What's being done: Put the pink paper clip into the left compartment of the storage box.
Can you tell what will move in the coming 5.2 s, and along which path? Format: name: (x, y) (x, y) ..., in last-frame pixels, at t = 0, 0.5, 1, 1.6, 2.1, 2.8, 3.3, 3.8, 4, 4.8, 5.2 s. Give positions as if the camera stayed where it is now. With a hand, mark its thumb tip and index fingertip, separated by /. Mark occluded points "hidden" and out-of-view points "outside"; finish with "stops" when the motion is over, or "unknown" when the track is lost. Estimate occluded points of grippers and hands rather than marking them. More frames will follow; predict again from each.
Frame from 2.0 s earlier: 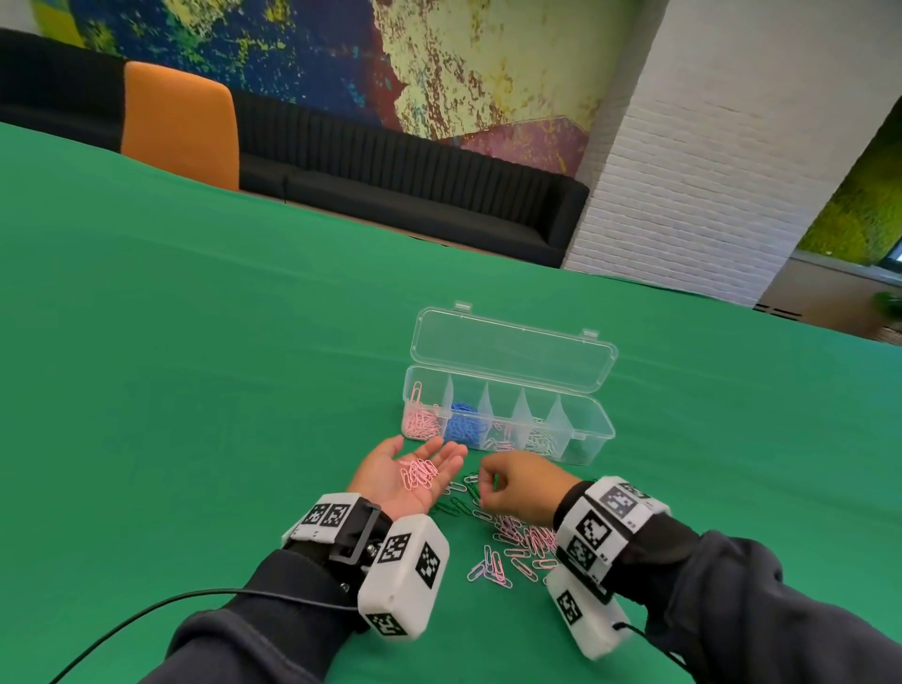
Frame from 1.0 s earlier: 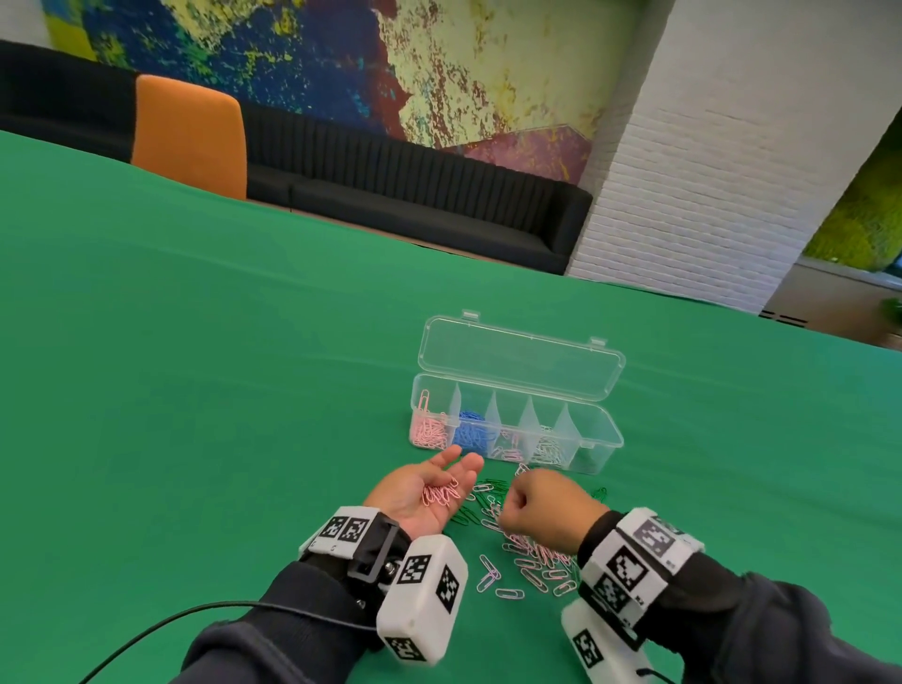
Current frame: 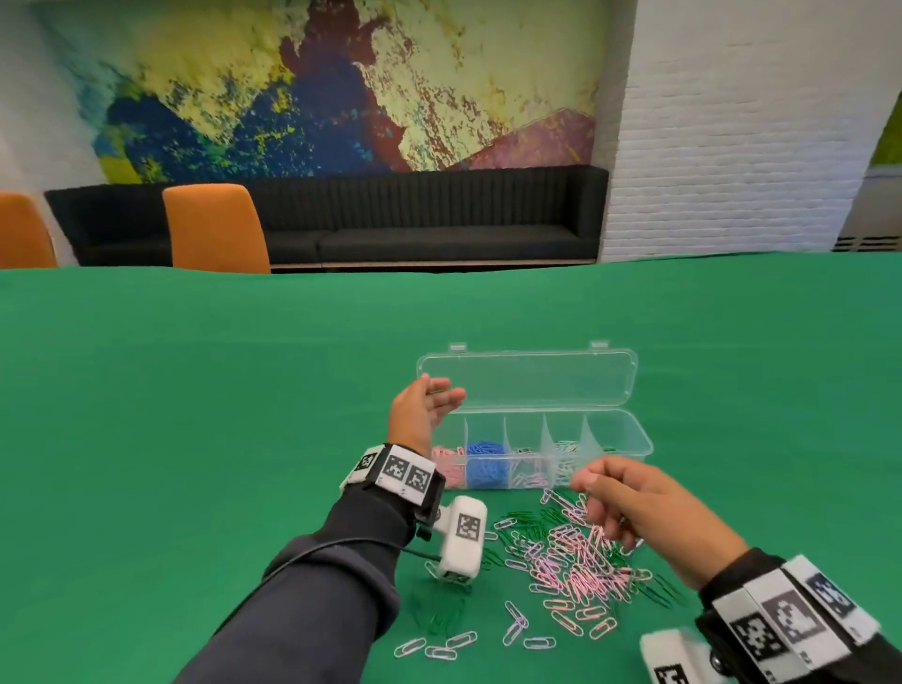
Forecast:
bunch of pink paper clips: hidden hidden hidden (485, 541) (485, 553) (441, 526) (472, 542) (486, 554) (487, 550) (490, 551) (476, 541)
left hand: (424, 378)/(448, 386) (426, 433)/(446, 432) (497, 543)/(531, 555) (471, 499)/(506, 506) (476, 509)/(509, 515) (441, 500)/(451, 500) (465, 508)/(489, 515) (480, 511)/(509, 521) (479, 510)/(509, 520) (478, 509)/(514, 519) (465, 500)/(500, 506)
right hand: (576, 478)/(570, 492) (565, 616)/(573, 609) (538, 547)/(548, 549) (555, 573)/(562, 583) (563, 612)/(581, 617) (537, 562)/(539, 570) (556, 576)/(552, 571) (526, 545)/(537, 546) (554, 557)/(556, 551) (532, 519)/(548, 520) (537, 496)/(549, 505)

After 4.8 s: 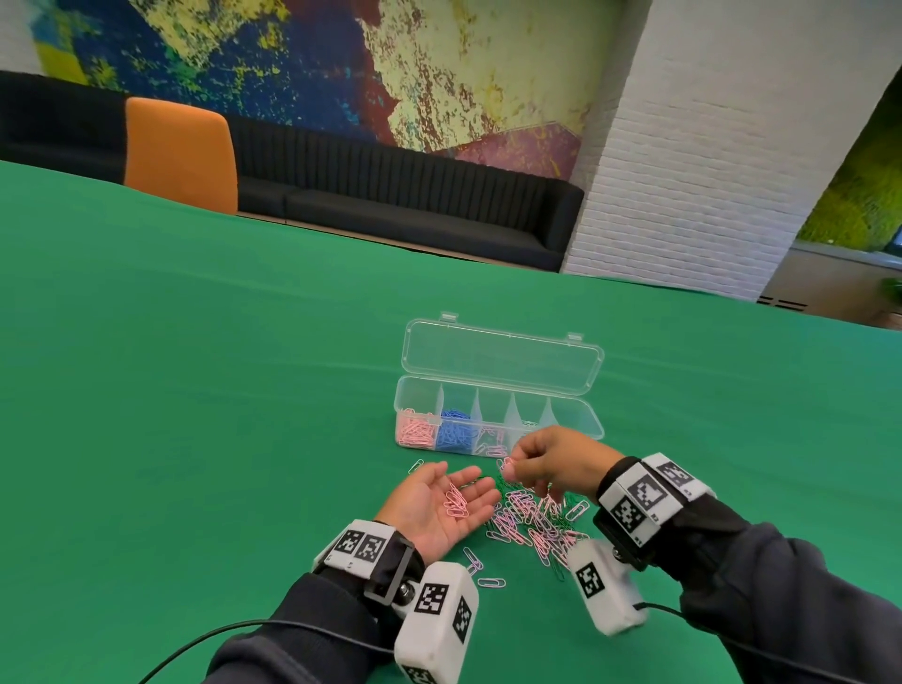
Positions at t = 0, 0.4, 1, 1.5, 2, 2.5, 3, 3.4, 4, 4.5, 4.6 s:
left hand: (449, 465)/(482, 475) (439, 455)/(471, 463) (434, 457)/(467, 461) (443, 460)/(482, 469) (423, 414)/(421, 436) (403, 364)/(423, 359) (517, 433)/(531, 438) (539, 538)/(535, 530) (583, 467)/(582, 456) (560, 557)/(562, 548) (558, 551)/(554, 544)
right hand: (500, 476)/(516, 477) (506, 458)/(516, 466) (512, 525)/(516, 526) (480, 445)/(483, 443) (589, 419)/(572, 422) (649, 439)/(610, 435) (629, 440)/(622, 439) (620, 455)/(618, 450) (603, 447)/(596, 450) (633, 448)/(622, 446) (633, 450)/(622, 445)

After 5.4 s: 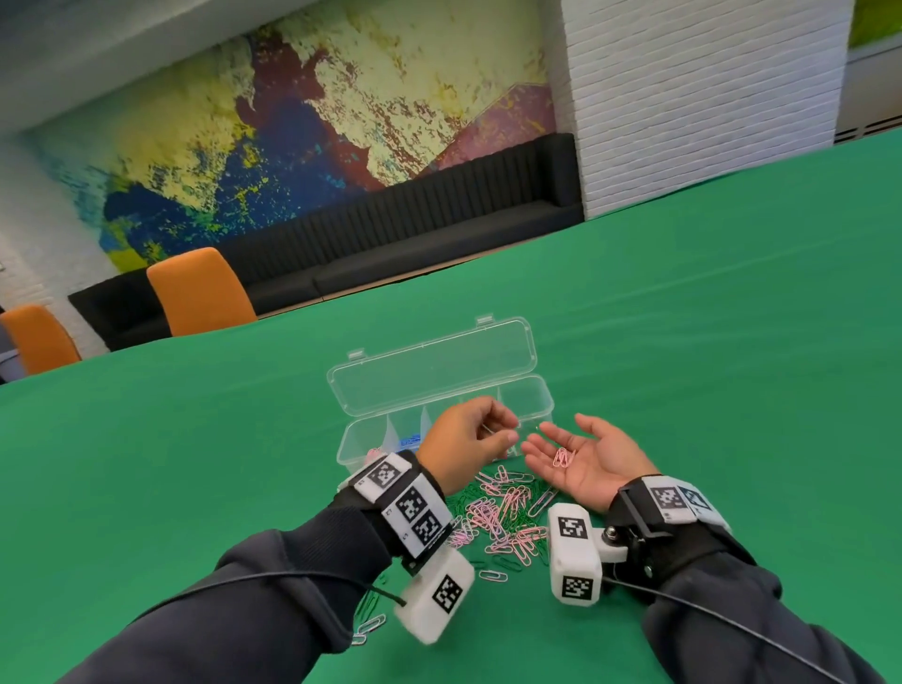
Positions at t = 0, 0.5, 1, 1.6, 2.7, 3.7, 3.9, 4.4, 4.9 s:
bunch of pink paper clips: (562, 457) (580, 446) (560, 462) (582, 445) (589, 439) (585, 453) (577, 459) (563, 462) (576, 453)
left hand: (516, 433)/(518, 426) (514, 545)/(514, 533) (518, 437)/(518, 433) (517, 521)/(514, 516) (530, 514)/(532, 509) (537, 532)/(528, 529) (523, 505)/(518, 507) (502, 461)/(505, 461) (515, 506)/(503, 487)
right hand: (567, 415)/(539, 429) (584, 413)/(562, 414) (557, 423)/(536, 432) (589, 412)/(567, 412) (584, 420)/(573, 405) (584, 426)/(567, 425) (572, 426)/(552, 432) (563, 428)/(538, 440) (563, 430)/(553, 425)

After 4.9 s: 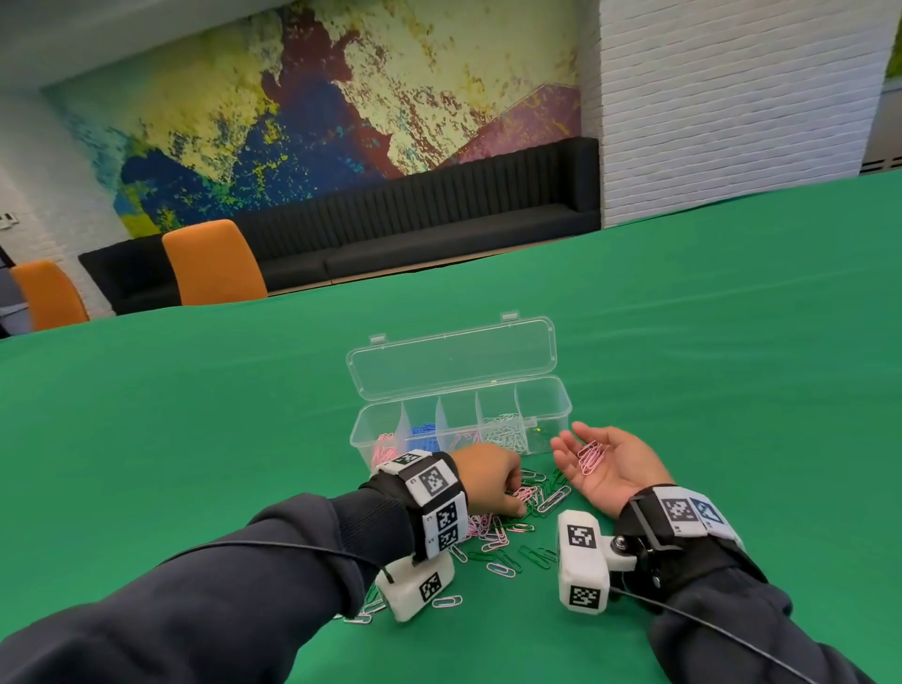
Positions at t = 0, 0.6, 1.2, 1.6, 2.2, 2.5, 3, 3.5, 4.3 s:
bunch of pink paper clips: (591, 457) (585, 460) (563, 463) (572, 463) (583, 459) (582, 460) (564, 462) (593, 457) hidden
left hand: (525, 503)/(514, 484) (529, 459)/(525, 462) (529, 416)/(530, 409) (506, 461)/(512, 462) (523, 493)/(520, 485) (531, 476)/(527, 475) (495, 403)/(504, 406) (329, 416)/(340, 411) (293, 446)/(296, 438)
right hand: (579, 433)/(571, 427) (576, 434)/(562, 432) (563, 429)/(536, 440) (567, 438)/(548, 433) (587, 425)/(556, 426) (588, 425)/(557, 427) (569, 425)/(536, 434) (575, 424)/(571, 434) (449, 413)/(443, 435)

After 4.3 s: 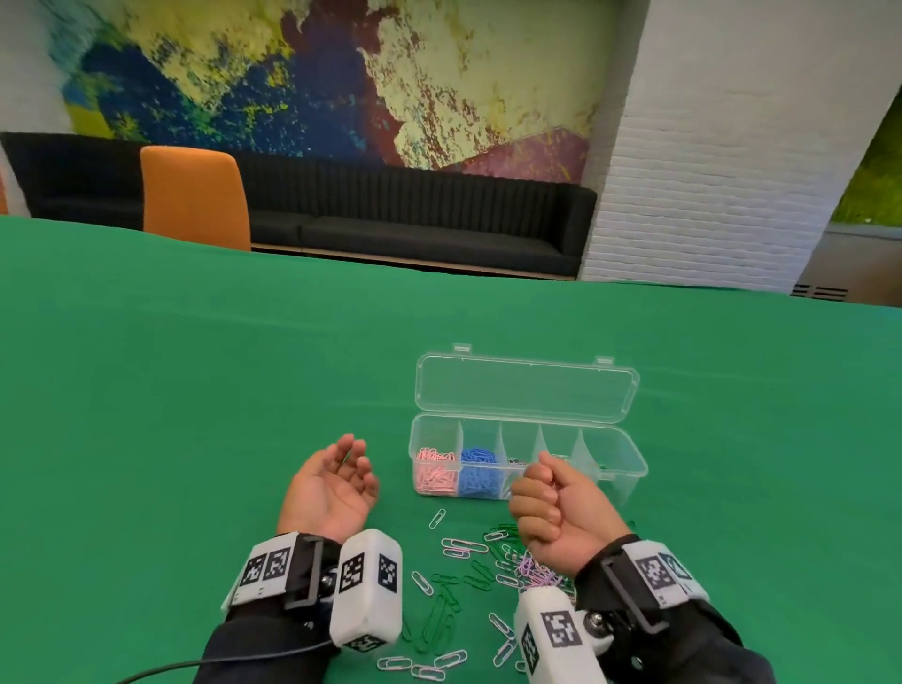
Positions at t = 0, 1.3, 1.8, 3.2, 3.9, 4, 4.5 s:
left hand: (341, 445)/(352, 438) (448, 477)/(462, 477) (454, 486)/(471, 485) (485, 506)/(504, 494) (467, 491)/(496, 499) (468, 491)/(496, 500) (478, 495)/(506, 506)
right hand: (540, 451)/(551, 478) (584, 539)/(569, 533) (547, 545)/(543, 546) (567, 537)/(568, 544) (536, 539)/(547, 540) (536, 536)/(550, 536) (525, 509)/(538, 513)

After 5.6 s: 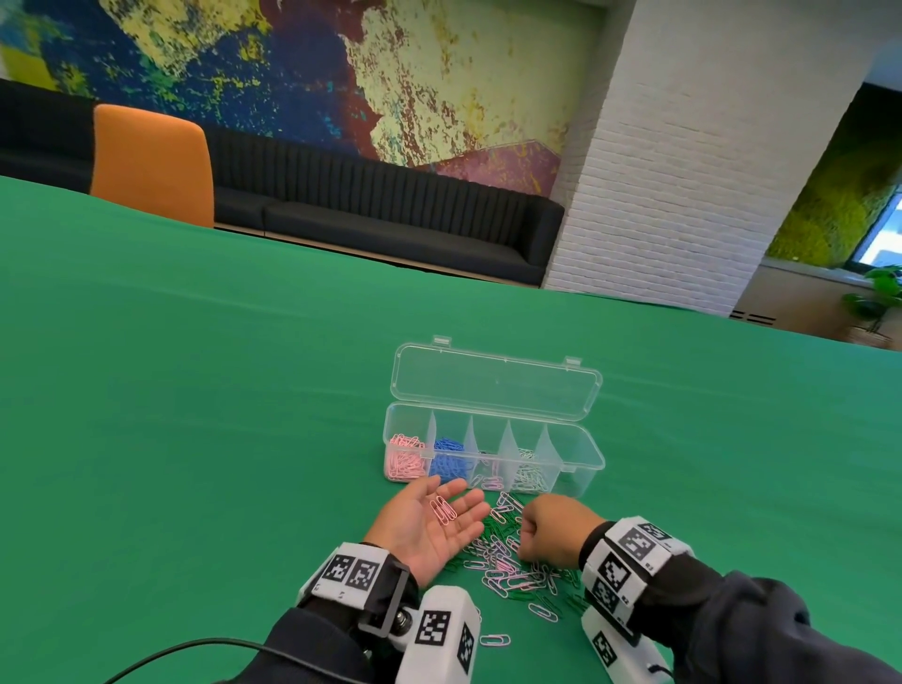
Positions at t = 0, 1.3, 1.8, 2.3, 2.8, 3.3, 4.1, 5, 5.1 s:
bunch of pink paper clips: (443, 509) (456, 514) (452, 512) (453, 516) (408, 490) (435, 508) (434, 516) (447, 524) (454, 530)
left hand: (443, 479)/(472, 488) (448, 480)/(481, 496) (447, 480)/(479, 493) (450, 482)/(479, 493) (421, 469)/(421, 476) (432, 475)/(462, 483) (431, 478)/(448, 490) (448, 485)/(477, 498) (452, 485)/(483, 499)
right hand: (519, 537)/(528, 542) (523, 498)/(519, 500) (530, 513)/(531, 517) (490, 485)/(495, 487) (512, 534)/(509, 544) (506, 532)/(514, 538) (546, 543)/(533, 547) (500, 489)/(502, 491) (500, 473)/(503, 471)

